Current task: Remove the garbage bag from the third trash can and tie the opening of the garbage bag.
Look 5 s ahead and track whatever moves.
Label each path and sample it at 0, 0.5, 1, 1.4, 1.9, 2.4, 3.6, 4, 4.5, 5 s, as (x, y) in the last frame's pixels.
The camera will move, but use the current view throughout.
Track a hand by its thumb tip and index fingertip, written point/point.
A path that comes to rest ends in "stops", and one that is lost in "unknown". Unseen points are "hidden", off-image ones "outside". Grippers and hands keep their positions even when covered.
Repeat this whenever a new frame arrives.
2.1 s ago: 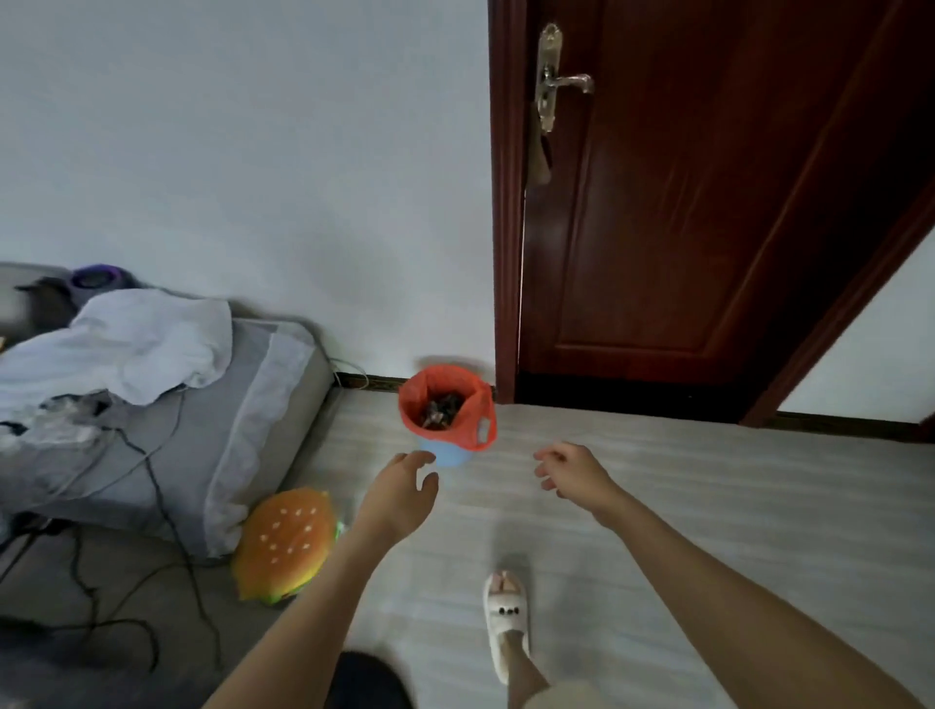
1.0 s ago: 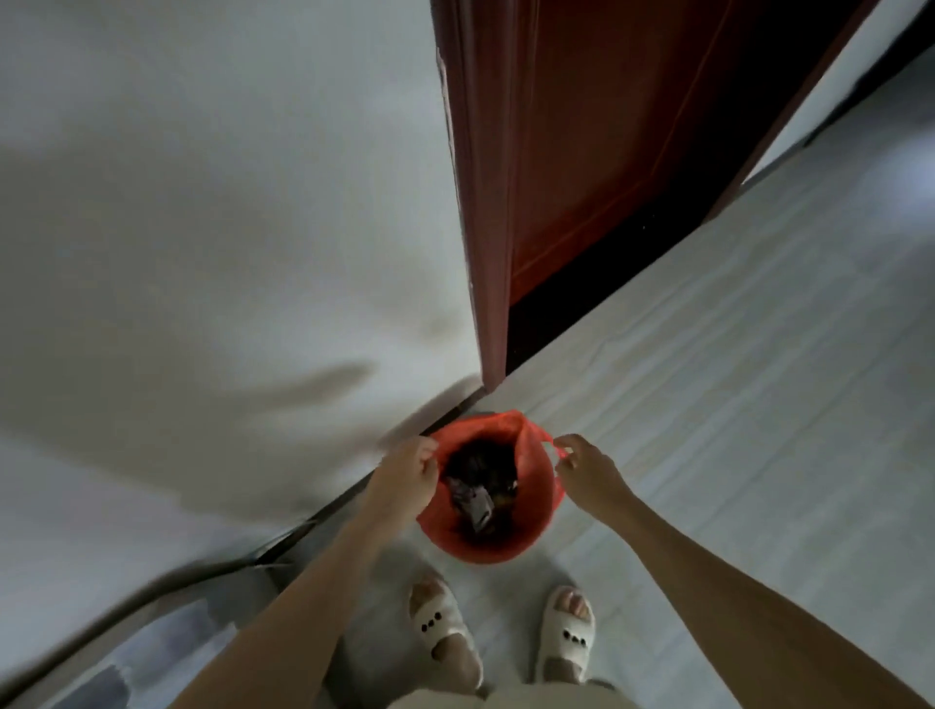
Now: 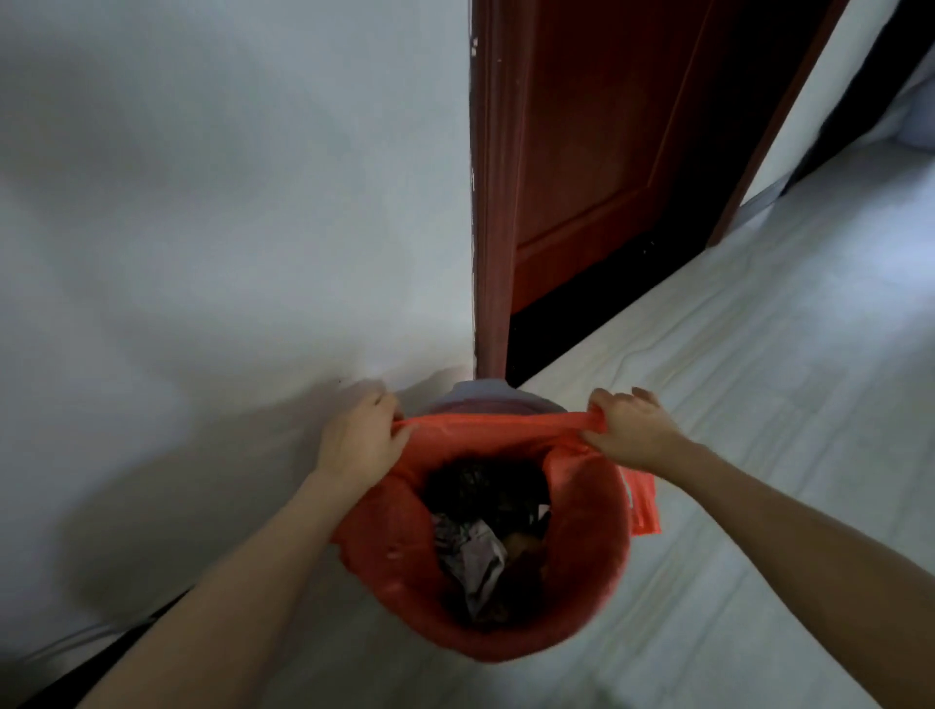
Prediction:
red plastic garbage bag: (489, 526) (491, 530) (468, 495) (477, 410) (752, 397) (781, 655) (740, 664) (729, 646) (727, 636) (752, 609)
left hand: (412, 421)/(397, 410) (383, 523)/(354, 524) (382, 486)/(374, 479) (434, 247)/(437, 132) outside outside/(890, 467) (747, 495)/(776, 515) (852, 571)/(818, 540) (785, 517)/(778, 516) (790, 523)/(803, 520)
right hand: (575, 427)/(589, 409) (594, 517)/(619, 523) (592, 461)/(587, 467) (702, 206)/(661, 159) outside outside outside outside outside outside

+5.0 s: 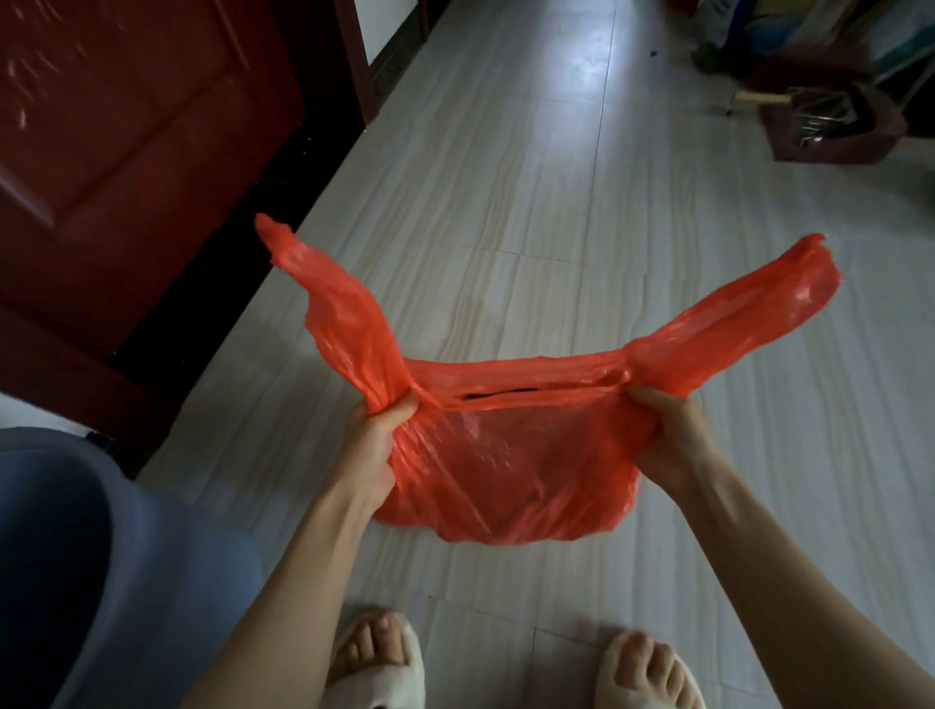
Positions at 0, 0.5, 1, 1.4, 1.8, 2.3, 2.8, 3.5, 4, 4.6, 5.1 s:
red plastic garbage bag: (514, 450) (509, 473) (529, 503) (524, 528) (524, 529) (517, 522) (509, 527) (499, 522) (506, 521) (498, 495) (495, 488)
left hand: (423, 393)/(425, 386) (420, 354)/(455, 380) (466, 421)/(468, 437) (468, 430)/(474, 423) (458, 421)/(470, 430) (457, 426)/(472, 433) (506, 446)/(507, 441) (483, 439)/(482, 390) (521, 429)/(533, 413) (398, 468)/(403, 470) (394, 412)/(443, 406)
right hand: (616, 392)/(612, 376) (599, 410)/(592, 402) (574, 382)/(555, 392) (555, 428)/(563, 449) (566, 405)/(546, 415) (543, 416)/(540, 428) (516, 411)/(506, 409) (514, 456)/(502, 471) (520, 437)/(493, 440) (578, 444)/(567, 433) (575, 440)/(552, 430)

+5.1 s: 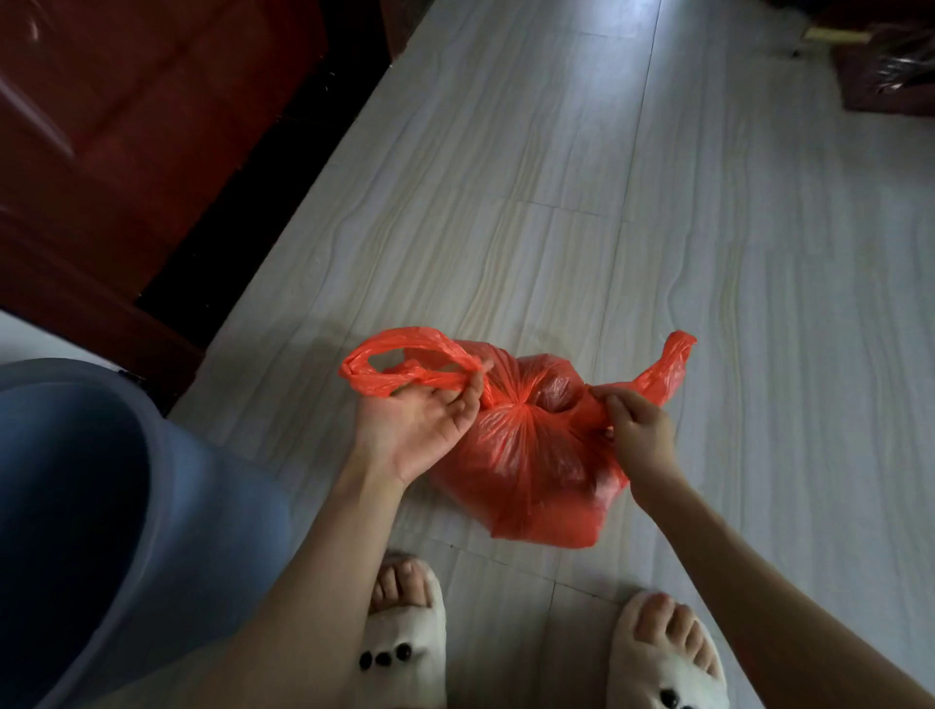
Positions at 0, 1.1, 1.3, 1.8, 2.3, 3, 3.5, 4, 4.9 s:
red plastic garbage bag: (526, 444) (511, 451) (514, 451) (510, 467) (510, 435) (529, 445) (497, 450) (500, 447) (505, 450)
left hand: (426, 362)/(476, 359) (552, 414)/(506, 346) (543, 409)/(498, 354) (533, 400)/(515, 435) (466, 358)/(493, 363) (549, 428)/(531, 432) (469, 366)/(440, 332) (464, 404)/(467, 384) (439, 364)/(437, 386)
right hand: (610, 400)/(587, 390) (595, 406)/(579, 383) (592, 398)/(608, 408) (579, 332)/(566, 336) (613, 390)/(594, 379) (557, 412)/(530, 380) (528, 425)/(524, 430) (536, 436)/(521, 433) (514, 424)/(530, 440)

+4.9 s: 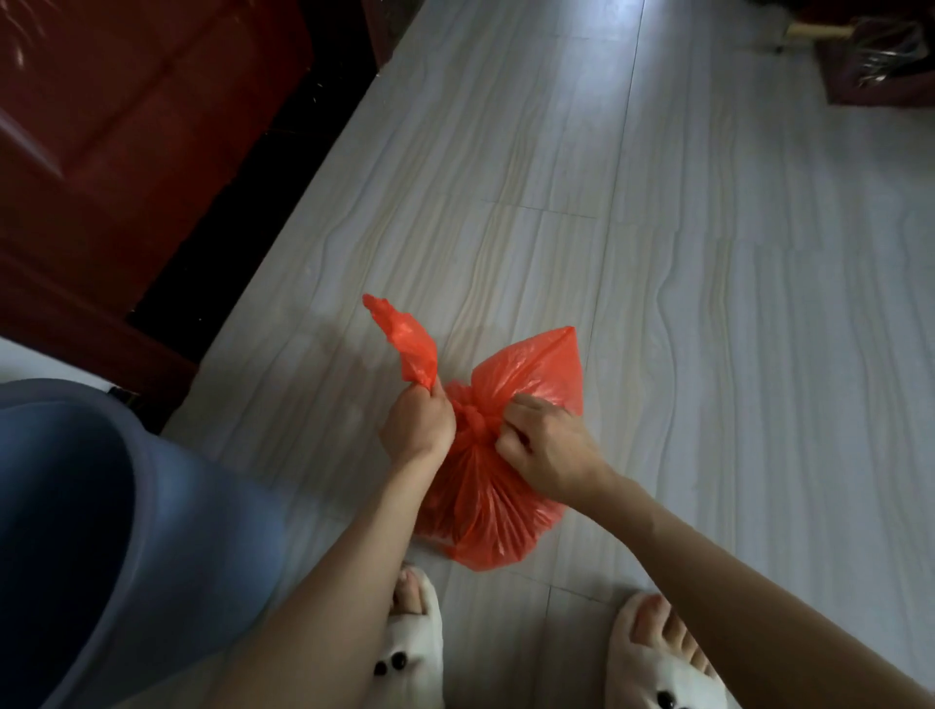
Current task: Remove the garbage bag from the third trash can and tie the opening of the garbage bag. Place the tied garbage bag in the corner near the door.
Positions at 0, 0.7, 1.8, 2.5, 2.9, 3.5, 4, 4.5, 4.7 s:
red plastic garbage bag: (494, 456) (487, 399) hidden hidden hidden hidden hidden hidden hidden
left hand: (427, 372)/(426, 394) (451, 327)/(447, 357) unknown
right hand: (499, 431)/(517, 445) (533, 362)/(544, 382) unknown

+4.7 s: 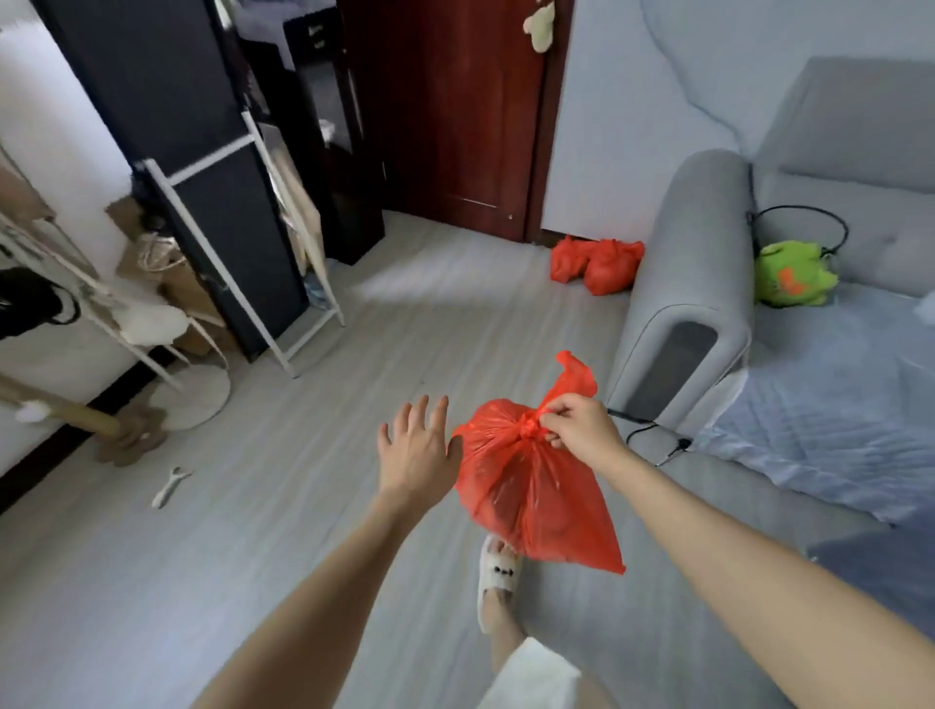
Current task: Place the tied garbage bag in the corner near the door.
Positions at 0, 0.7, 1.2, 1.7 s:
red plastic garbage bag: (532, 482) (562, 204) (593, 137) (597, 184)
left hand: (458, 435)/(440, 393) (504, 173)/(499, 158) (564, 100)/(564, 91) (581, 139)/(589, 121)
right hand: (539, 424)/(538, 422) (576, 186)/(573, 178) (606, 123)/(604, 127) (604, 180)/(603, 184)

